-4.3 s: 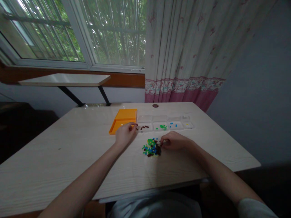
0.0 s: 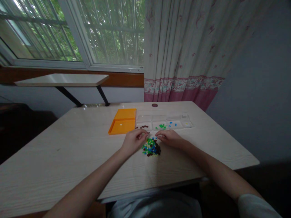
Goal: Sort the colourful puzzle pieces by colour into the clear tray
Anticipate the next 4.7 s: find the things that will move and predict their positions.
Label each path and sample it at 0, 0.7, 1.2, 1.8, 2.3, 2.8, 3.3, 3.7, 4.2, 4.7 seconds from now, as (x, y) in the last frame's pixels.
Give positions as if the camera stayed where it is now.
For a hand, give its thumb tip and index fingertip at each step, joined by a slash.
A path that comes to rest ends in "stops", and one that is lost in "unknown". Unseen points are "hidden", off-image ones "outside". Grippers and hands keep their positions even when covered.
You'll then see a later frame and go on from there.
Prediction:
small brown puzzle piece: (149, 133) (145, 129) (139, 126) hidden hidden hidden hidden hidden hidden hidden
small blue puzzle piece: hidden hidden hidden (154, 138) (153, 139) (152, 139) (159, 131) (161, 129) (161, 130) (163, 127)
left hand: (146, 135)/(147, 135) (143, 132)/(144, 130) (138, 128)/(138, 128) (149, 139)/(149, 137) (151, 141)/(151, 140) (150, 140)/(150, 139) (145, 138)/(147, 138) (146, 139)/(149, 139) (146, 142)/(153, 138) (146, 142)/(151, 140)
right hand: (158, 138)/(156, 136) (159, 139)/(158, 139) (159, 139)/(158, 139) (157, 138)/(155, 137) (155, 140)/(154, 139) (155, 140)/(153, 139) (161, 132)/(160, 132) (163, 131)/(161, 130) (163, 131)/(161, 130) (165, 129)/(163, 129)

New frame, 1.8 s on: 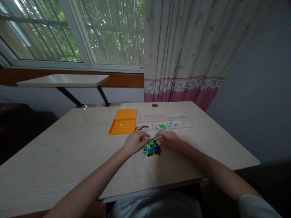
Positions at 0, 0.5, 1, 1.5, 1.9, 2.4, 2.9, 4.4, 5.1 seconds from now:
small blue puzzle piece: (154, 139) (153, 139) (152, 139) (159, 131) (161, 129) (161, 130) (163, 128) hidden hidden
right hand: (157, 138)/(156, 137) (155, 140)/(154, 139) (155, 140)/(154, 139) (161, 133)/(160, 132) (163, 131)/(161, 130) (163, 131)/(161, 130) (165, 130)/(163, 129) (158, 140)/(156, 140) (154, 142)/(154, 140)

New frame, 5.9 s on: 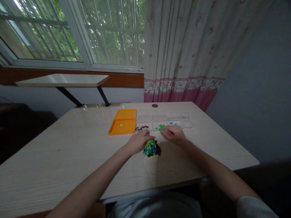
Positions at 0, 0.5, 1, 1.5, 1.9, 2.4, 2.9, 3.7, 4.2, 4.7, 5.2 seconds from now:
small green puzzle piece: (160, 130) (161, 130) (163, 129) (164, 125) hidden hidden hidden hidden hidden hidden hidden
small blue puzzle piece: hidden hidden hidden hidden (151, 138) (153, 139) (153, 138) (164, 127) (165, 126) (177, 120) (174, 123)
left hand: (147, 140)/(155, 138) (148, 141)/(151, 141) (148, 142)/(150, 141) (147, 143)/(149, 144) (149, 139)/(151, 139) (153, 140)/(150, 140) (152, 139)/(151, 140) (139, 143)/(140, 145) (139, 149)/(141, 148) (139, 150)/(143, 148) (138, 147)/(141, 149)
right hand: (161, 131)/(161, 129) (162, 132)/(161, 130) (164, 130)/(163, 129) (165, 126)/(165, 125) (160, 131)/(159, 129) (155, 141)/(154, 138) (156, 140)/(154, 138) (165, 129)/(164, 126) (166, 128)/(165, 126) (179, 121)/(178, 120) (176, 122)/(174, 121)

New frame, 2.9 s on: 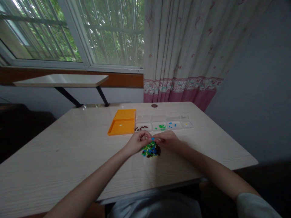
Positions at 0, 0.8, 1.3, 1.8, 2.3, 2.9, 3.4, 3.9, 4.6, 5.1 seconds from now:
small blue puzzle piece: (153, 139) (163, 127) (165, 127) (176, 120) (174, 124) hidden hidden hidden hidden hidden
small green puzzle piece: hidden hidden hidden hidden hidden (151, 143) (155, 135) (163, 128) (164, 124) hidden
left hand: (152, 139)/(150, 140) (139, 144)/(139, 146) (138, 150)/(140, 148) (139, 150)/(142, 148) (138, 148)/(140, 149) (149, 143)/(149, 143) (145, 140)/(146, 140) (139, 149)/(144, 147) (142, 144)/(143, 146) (144, 137)/(144, 139)
right hand: (156, 140)/(153, 138) (165, 129)/(164, 126) (166, 128)/(164, 126) (178, 121)/(177, 120) (176, 122)/(174, 122) (155, 144)/(152, 143) (158, 136)/(157, 136) (165, 129)/(164, 128) (166, 126)/(165, 125) (166, 125)/(165, 124)

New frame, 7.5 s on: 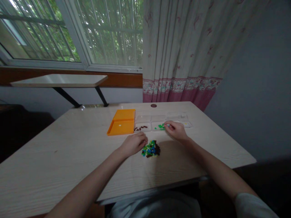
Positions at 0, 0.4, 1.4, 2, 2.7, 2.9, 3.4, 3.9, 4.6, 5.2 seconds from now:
small brown puzzle piece: hidden hidden (152, 139) (152, 139) (147, 132) (145, 131) (137, 126) hidden hidden hidden
small brown puzzle piece: hidden hidden hidden hidden hidden hidden hidden (156, 143) (153, 138) (153, 137)
left hand: (145, 142)/(146, 143) (145, 142)/(146, 142) (149, 141)/(151, 141) (150, 140)/(151, 140) (145, 133)/(145, 133) (143, 133)/(144, 133) (137, 127)/(136, 127) (138, 128)/(138, 128) (150, 140)/(153, 138) (150, 139)/(152, 137)
right hand: (166, 125)/(165, 125) (166, 123)/(165, 123) (155, 140)/(154, 140) (155, 141)/(154, 140) (159, 141)/(157, 141) (159, 141)/(157, 141) (159, 143)/(156, 142) (159, 144)/(156, 143) (154, 139)/(153, 141) (154, 140)/(154, 137)

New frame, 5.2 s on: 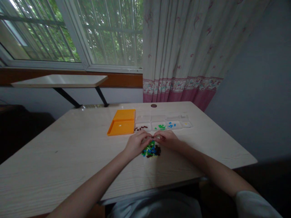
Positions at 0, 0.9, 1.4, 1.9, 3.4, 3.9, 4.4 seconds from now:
small brown puzzle piece: (153, 137) (142, 127) (137, 126) hidden hidden hidden hidden
small brown puzzle piece: hidden hidden hidden (153, 139) (142, 128) (138, 127) hidden
left hand: (151, 139)/(152, 137) (140, 129)/(140, 128) (137, 127)/(136, 126) (150, 140)/(151, 139) (140, 130)/(141, 129) (137, 126)/(136, 127) (150, 140)/(151, 138)

